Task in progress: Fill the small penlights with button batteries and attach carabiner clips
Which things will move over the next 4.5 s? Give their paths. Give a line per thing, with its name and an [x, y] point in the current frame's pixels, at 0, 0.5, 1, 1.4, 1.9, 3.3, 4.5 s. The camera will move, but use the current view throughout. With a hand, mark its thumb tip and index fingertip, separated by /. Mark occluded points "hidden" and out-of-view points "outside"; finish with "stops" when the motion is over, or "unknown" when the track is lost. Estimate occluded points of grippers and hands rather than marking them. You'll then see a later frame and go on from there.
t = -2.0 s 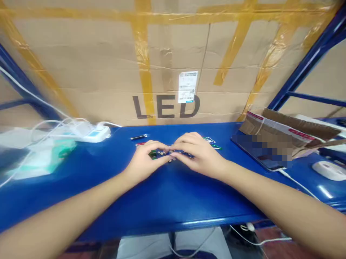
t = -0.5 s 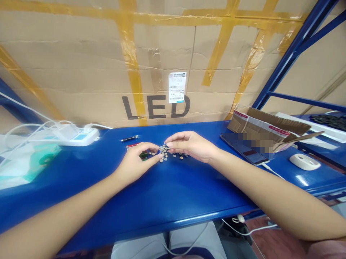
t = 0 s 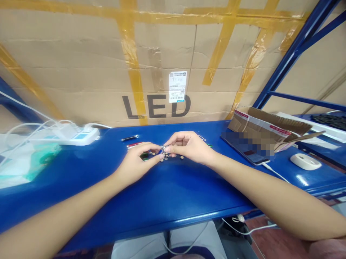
blue penlight: [159, 153] [160, 152] [160, 153] [163, 155] [163, 152] [165, 157] [165, 161]
left hand: [164, 155]/[163, 153] [164, 154]/[167, 153] [164, 154]/[167, 154] [166, 155]/[170, 161] [166, 151]/[168, 161] [169, 155]/[168, 162] [169, 160]/[170, 171]
right hand: [164, 152]/[166, 147] [166, 150]/[163, 149] [166, 151]/[162, 150] [168, 156]/[164, 155] [165, 155]/[165, 150] [169, 159]/[176, 164] [167, 160]/[172, 169]

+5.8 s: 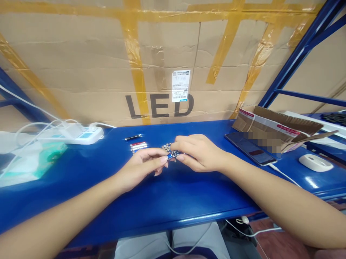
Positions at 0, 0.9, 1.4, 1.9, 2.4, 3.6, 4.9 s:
blue penlight: [170, 155] [136, 139] hidden hidden hidden [134, 139] [134, 139]
red penlight: [138, 144] [138, 144] [138, 144] [140, 144] [148, 142] [158, 151] [157, 153]
left hand: [169, 159]/[173, 161] [135, 138]/[137, 136] [140, 144]/[141, 143] [141, 143]/[140, 142] [154, 140]/[153, 138] [163, 158]/[167, 153] [164, 158]/[167, 154]
right hand: [175, 157]/[170, 152] [172, 158]/[168, 154] [173, 156]/[171, 155] [173, 156]/[173, 158] [171, 150]/[171, 149] [174, 146]/[165, 145] [166, 159]/[165, 156]

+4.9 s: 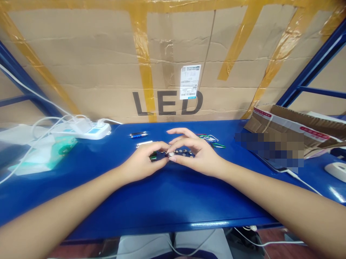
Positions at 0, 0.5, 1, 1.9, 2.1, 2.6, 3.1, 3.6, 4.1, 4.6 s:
right hand: [172, 159]/[171, 155] [177, 153]/[175, 148] [177, 157]/[174, 158] [179, 152]/[177, 152] [180, 152]/[179, 153] [179, 146]/[178, 147] [177, 148]/[173, 149] [178, 147]/[170, 146] [176, 149]/[171, 148] [172, 158]/[166, 154]

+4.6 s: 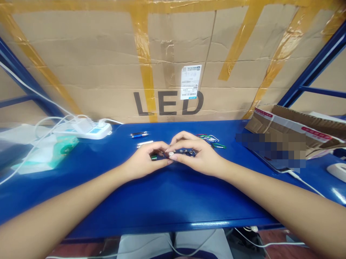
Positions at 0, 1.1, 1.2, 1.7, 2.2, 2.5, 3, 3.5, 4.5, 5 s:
red penlight: [164, 154] [163, 150] [163, 150] [162, 150] [166, 154] [166, 154] [166, 154] [167, 153] [167, 150] [166, 145]
left hand: [172, 161]/[172, 155] [171, 156]/[169, 151] [171, 156]/[170, 151] [170, 155]/[169, 150] [172, 160]/[172, 155] [172, 160]/[171, 155] [172, 159]/[172, 154] [172, 158]/[172, 152] [173, 155]/[173, 148] [169, 146]/[172, 147]
right hand: [172, 157]/[166, 154] [174, 162]/[170, 161] [174, 162]/[171, 161] [175, 148]/[175, 148] [173, 152]/[171, 151] [173, 153]/[170, 148] [174, 153]/[173, 149] [184, 151]/[178, 145] [181, 148]/[175, 148] [176, 142]/[178, 140]

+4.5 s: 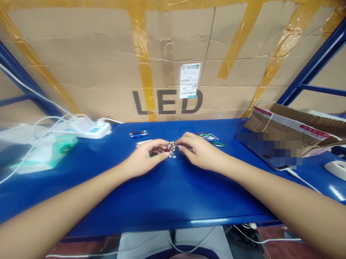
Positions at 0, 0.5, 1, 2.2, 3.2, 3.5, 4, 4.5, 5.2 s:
red penlight: [166, 148] [165, 144] [167, 147] [171, 165] [170, 154] [156, 136] [140, 135] hidden hidden
left hand: [172, 154]/[172, 146] [168, 145]/[171, 146] [171, 149]/[177, 150] [171, 164]/[179, 178] [168, 159]/[174, 155] [160, 138]/[162, 134] [142, 136]/[146, 135] [142, 135]/[144, 134] [154, 138]/[150, 137]
right hand: [180, 147]/[174, 147] [175, 141]/[177, 139] [174, 144]/[172, 143] [179, 164]/[184, 170] [173, 150]/[180, 157] [172, 141]/[177, 152] [174, 147]/[178, 154] [175, 159]/[169, 156] [174, 157]/[173, 159]

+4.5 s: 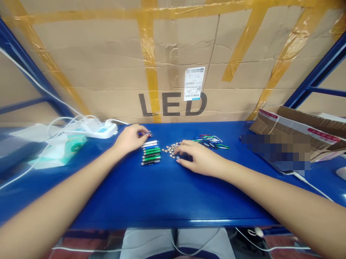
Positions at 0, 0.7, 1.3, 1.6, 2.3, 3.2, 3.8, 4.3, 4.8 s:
silver penlight: [150, 142] [153, 138] [169, 148] [168, 150] [171, 150] stops
left hand: [147, 136]/[149, 134] [159, 138]/[155, 137] [171, 153]/[173, 149] [171, 154]/[175, 151] [173, 157]/[173, 153] [174, 157]/[174, 153] [173, 155]/[173, 151] stops
right hand: [179, 159]/[173, 156] [178, 158]/[177, 159] [178, 148]/[179, 147] [176, 146]/[176, 145] [177, 143]/[176, 142] [174, 154]/[172, 151] [175, 149]/[174, 147] [183, 152]/[177, 149] [183, 153]/[182, 155]

